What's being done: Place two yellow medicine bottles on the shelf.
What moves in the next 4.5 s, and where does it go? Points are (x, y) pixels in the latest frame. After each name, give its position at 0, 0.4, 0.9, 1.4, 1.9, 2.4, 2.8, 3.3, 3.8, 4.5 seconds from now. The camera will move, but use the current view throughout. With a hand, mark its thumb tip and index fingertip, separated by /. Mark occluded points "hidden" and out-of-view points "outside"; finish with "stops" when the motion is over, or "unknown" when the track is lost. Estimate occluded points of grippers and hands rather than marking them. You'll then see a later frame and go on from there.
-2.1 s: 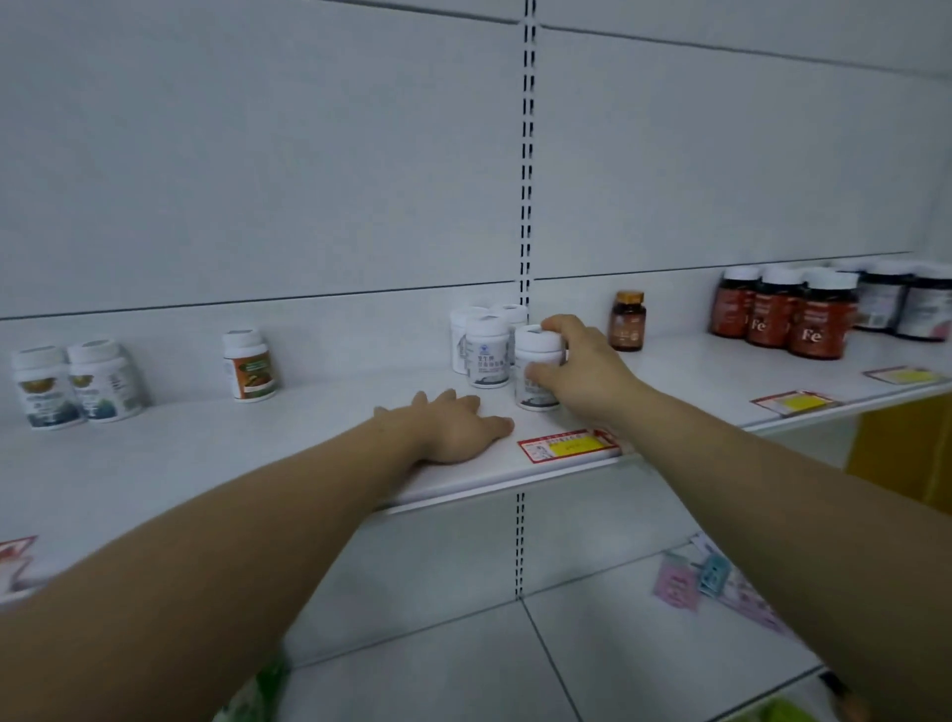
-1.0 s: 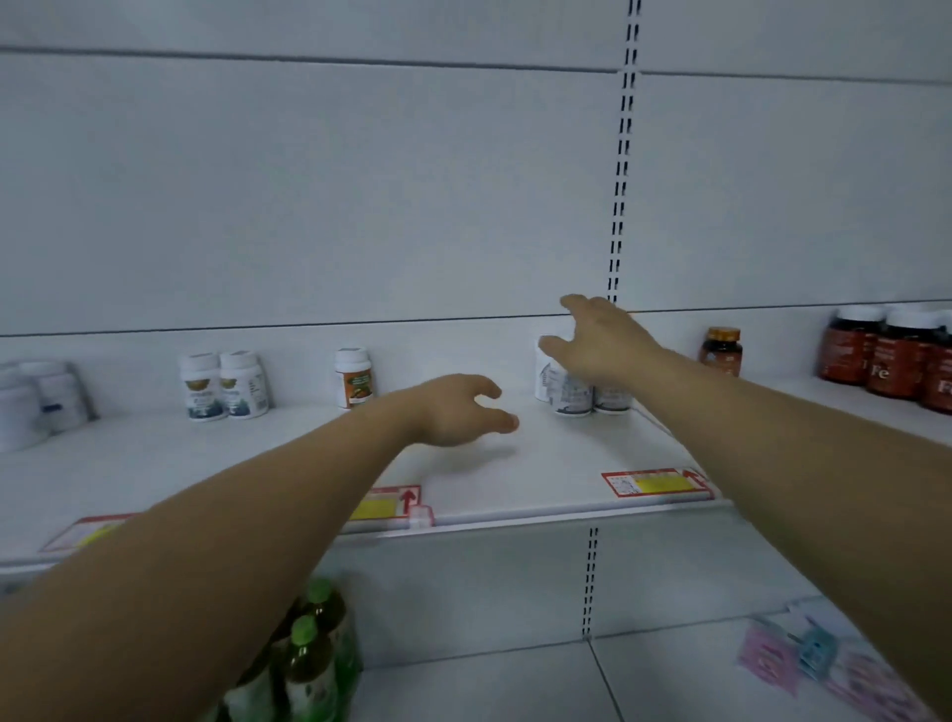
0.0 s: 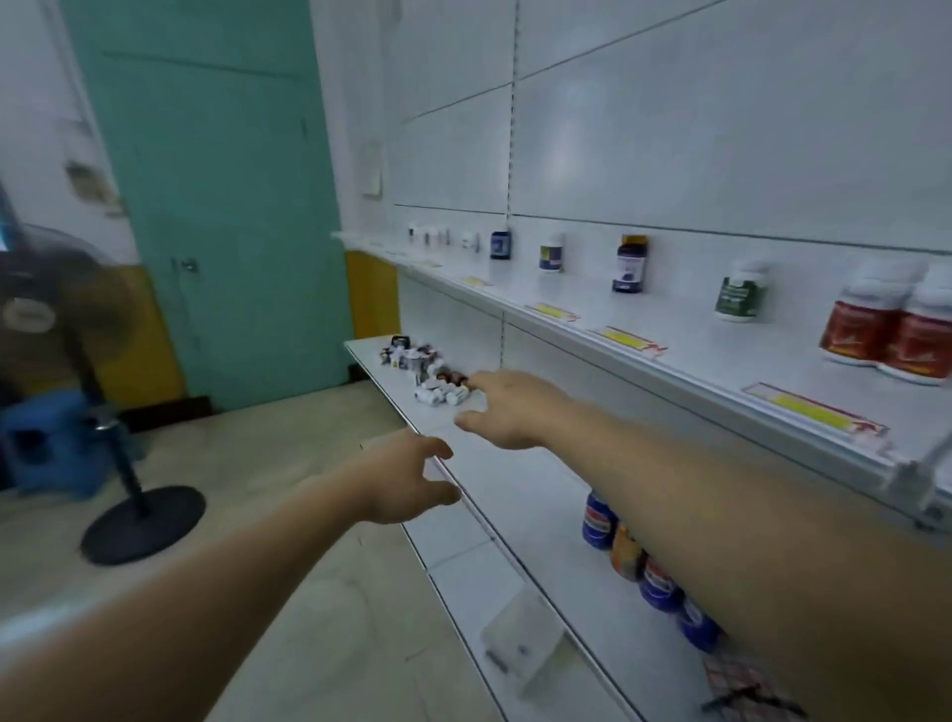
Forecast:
small white bottle with maroon label: hidden hidden hidden (401, 344) (401, 344) (401, 344) (403, 345) (388, 339) (344, 278) (310, 215)
small white bottle with yellow label: hidden hidden hidden hidden (377, 357) (377, 357) (377, 357) (375, 346) (334, 274) (299, 213)
left hand: (461, 487)/(451, 447) (402, 400)/(396, 384) (357, 365)/(361, 356) (353, 331)/(358, 326) (365, 325)/(373, 323) (387, 338)/(396, 337) (383, 350)/(394, 346) (376, 351)/(378, 348) (336, 276)/(344, 271) (301, 215)/(308, 207)
right hand: (452, 413)/(464, 376) (428, 364)/(441, 347) (380, 343)/(397, 338) (373, 320)/(373, 320) (387, 324)/(399, 328) (394, 338)/(405, 341) (399, 342)/(408, 344) (383, 338)/(391, 337) (342, 281)/(349, 270) (313, 223)/(310, 202)

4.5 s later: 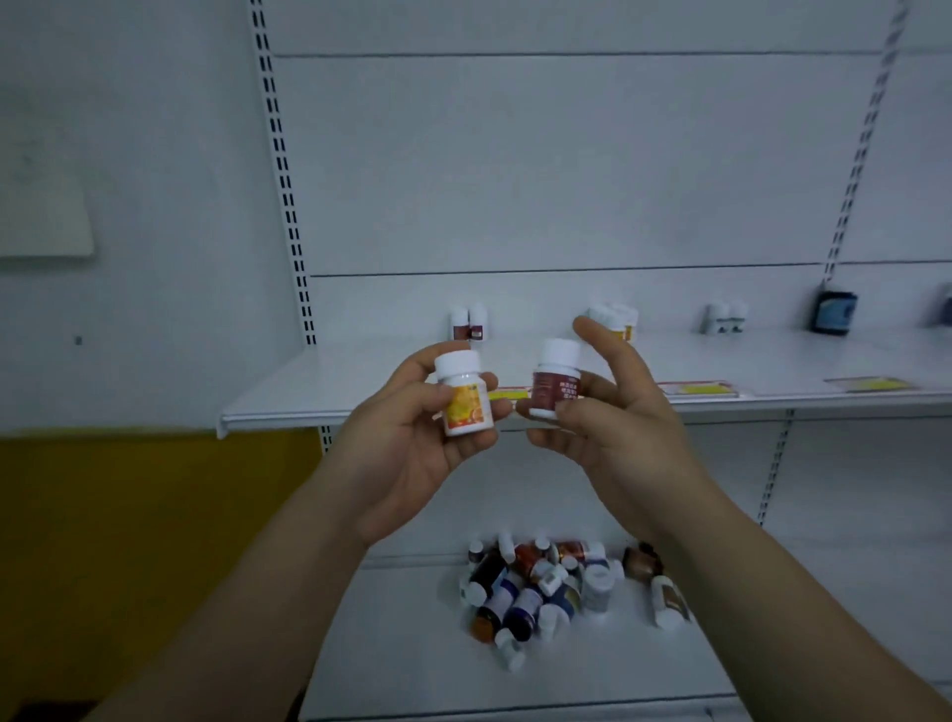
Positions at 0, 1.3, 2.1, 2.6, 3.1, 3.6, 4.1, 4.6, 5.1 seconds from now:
small white bottle with maroon label: (555, 380) (474, 332) (462, 327) stops
small white bottle with yellow label: (464, 393) (440, 344) (461, 346) (621, 347) (634, 336) (632, 331) stops
left hand: (455, 398)/(474, 349) (447, 354)/(447, 327) (471, 356)/(470, 326) (623, 357)/(623, 324) (633, 343)/(633, 311) (631, 337)/(627, 308) (626, 361)/(612, 323) (499, 526)/(489, 462) (526, 673)/(507, 610)
right hand: (547, 408)/(567, 322) (470, 342)/(472, 316) (493, 351)/(503, 342) (660, 354)/(660, 347) (659, 361)/(660, 347) (658, 361)/(660, 347) (641, 334)/(645, 317) (513, 443)/(517, 391) (520, 561)/(533, 553)

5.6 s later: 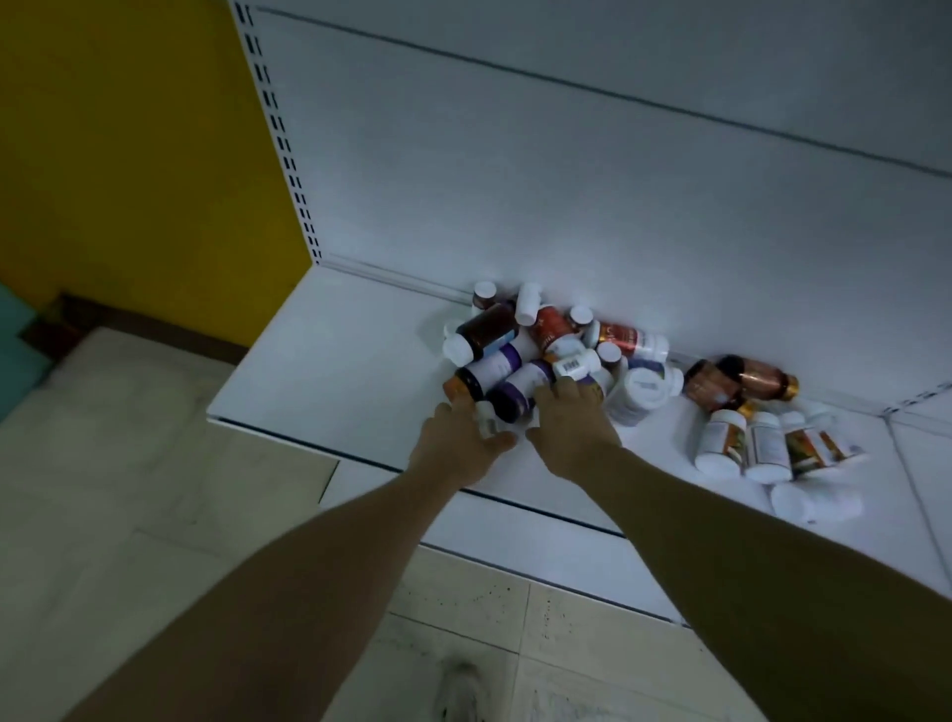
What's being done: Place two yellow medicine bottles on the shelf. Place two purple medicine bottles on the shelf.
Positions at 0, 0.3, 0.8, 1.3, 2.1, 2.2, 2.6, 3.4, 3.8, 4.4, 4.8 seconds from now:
small white bottle with yellow label: (488, 420) (469, 424) (31, 618) hidden outside outside outside outside stops
small white bottle with yellow label: hidden (551, 416) (493, 570) hidden outside outside outside outside outside stops
left hand: (510, 430)/(465, 389) (463, 422)/(466, 412) unknown
right hand: (530, 424)/(540, 385) (544, 425)/(547, 397) (551, 442)/(447, 397) unknown

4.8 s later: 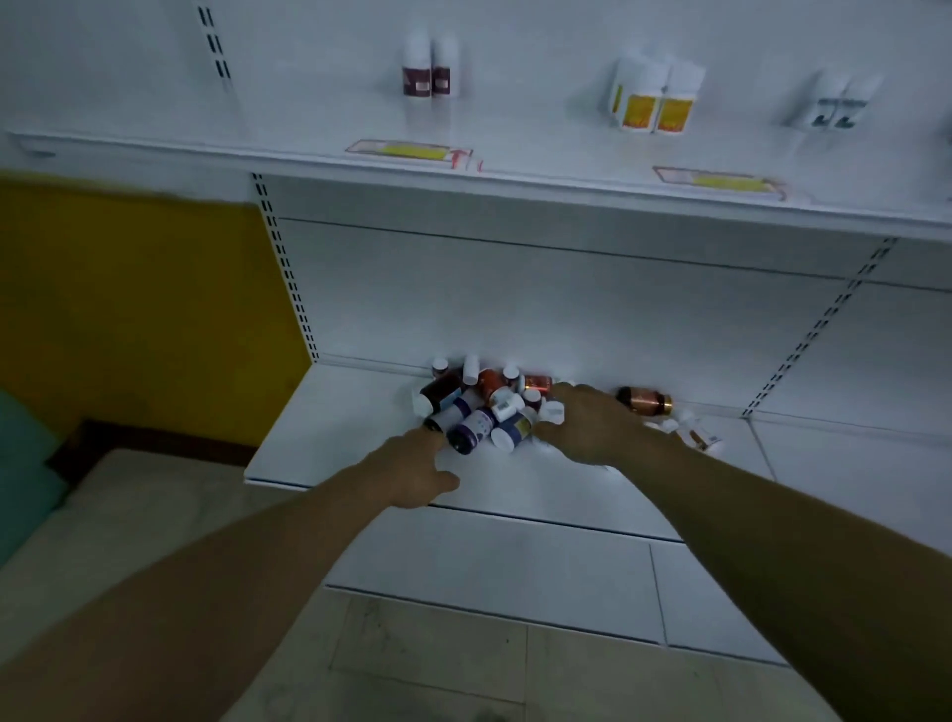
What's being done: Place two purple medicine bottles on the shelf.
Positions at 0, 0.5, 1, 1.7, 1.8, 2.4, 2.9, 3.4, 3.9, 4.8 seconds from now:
purple bottle with orange cap: (451, 414) (451, 414) (429, 439) (393, 446) (385, 439) (329, 401) (378, 305) (916, 237) outside outside
purple bottle with orange cap: (472, 430) (472, 430) (472, 445) (456, 452) (453, 450) (441, 421) (643, 314) hidden hidden hidden
left hand: (462, 477)/(446, 423) (437, 453)/(426, 418) (414, 464)/(410, 449) (369, 424)/(371, 414) (367, 410)/(373, 411) (300, 338)/(367, 369) (361, 239)/(448, 249) (922, 182)/outside outside outside
right hand: (532, 424)/(545, 400) (470, 439)/(468, 407) (458, 466)/(471, 438) (457, 459)/(451, 451) (458, 460)/(452, 451) (453, 406)/(437, 387) (671, 288)/(565, 264) outside unknown

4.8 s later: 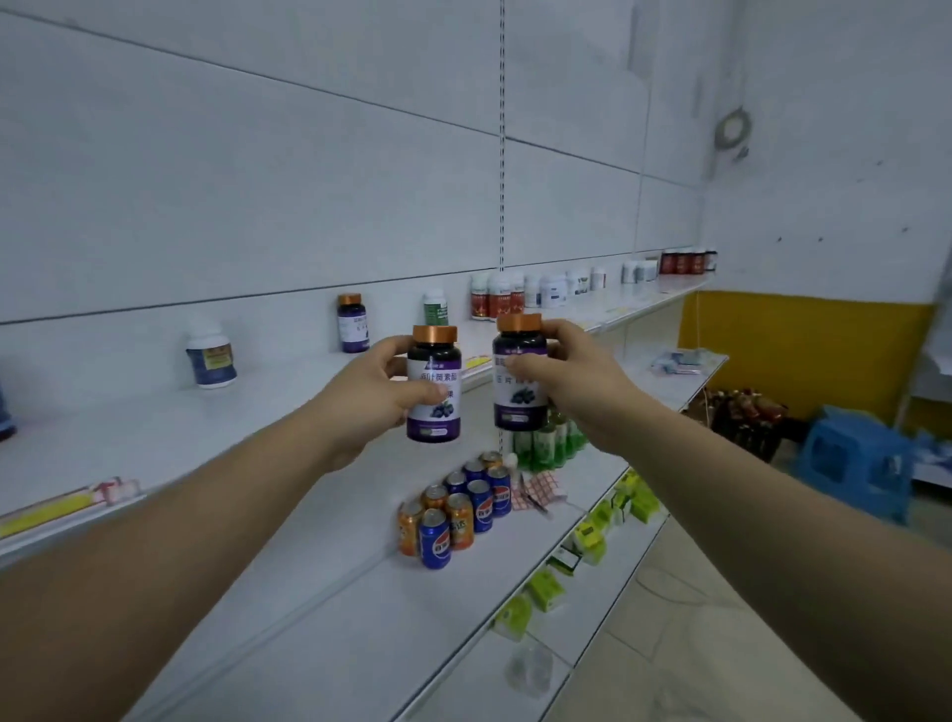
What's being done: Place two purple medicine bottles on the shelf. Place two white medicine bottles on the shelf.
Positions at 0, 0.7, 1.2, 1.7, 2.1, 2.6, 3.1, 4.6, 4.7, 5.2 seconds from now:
purple bottle with orange cap: (434, 384) (370, 339) (382, 332) (375, 328) (374, 325) (382, 322) (379, 313) stops
purple bottle with orange cap: (521, 372) (403, 320) (385, 315) (394, 309) stops
left hand: (445, 388)/(431, 338) (380, 345)/(357, 316) (391, 339)/(361, 312) (384, 334)/(350, 306) (385, 333)/(370, 307) (395, 333)/(341, 307) (294, 373)/(230, 337) outside outside outside
right hand: (503, 361)/(518, 330) (394, 320)/(395, 299) (380, 321)/(371, 302) (405, 343)/(396, 335) (413, 344)/(402, 338) (415, 338)/(409, 338) (276, 311)/(248, 283) outside outside outside

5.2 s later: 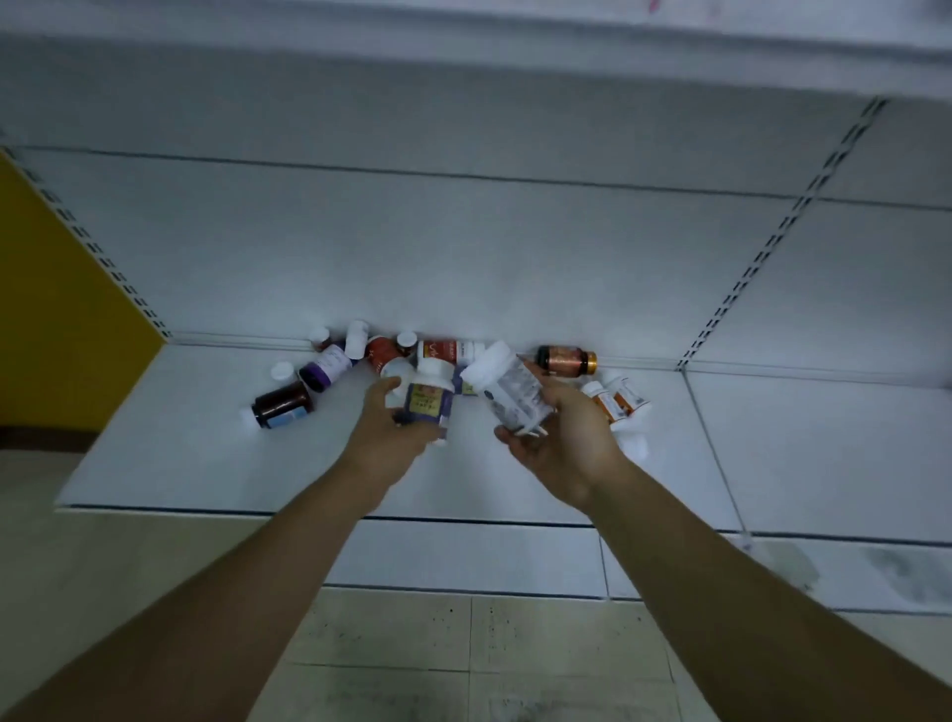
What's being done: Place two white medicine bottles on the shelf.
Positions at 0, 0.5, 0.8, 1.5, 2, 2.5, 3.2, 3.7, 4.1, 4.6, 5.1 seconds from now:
white bottle with blue and gold label: (428, 397) (349, 406) hidden hidden hidden hidden outside hidden outside outside outside
wide white bottle with gray label: (507, 389) (594, 379) hidden hidden hidden hidden outside hidden outside outside outside
left hand: (440, 426)/(409, 380) (391, 496)/(397, 334) unknown
right hand: (529, 392)/(508, 383) (640, 373)/(545, 380) unknown

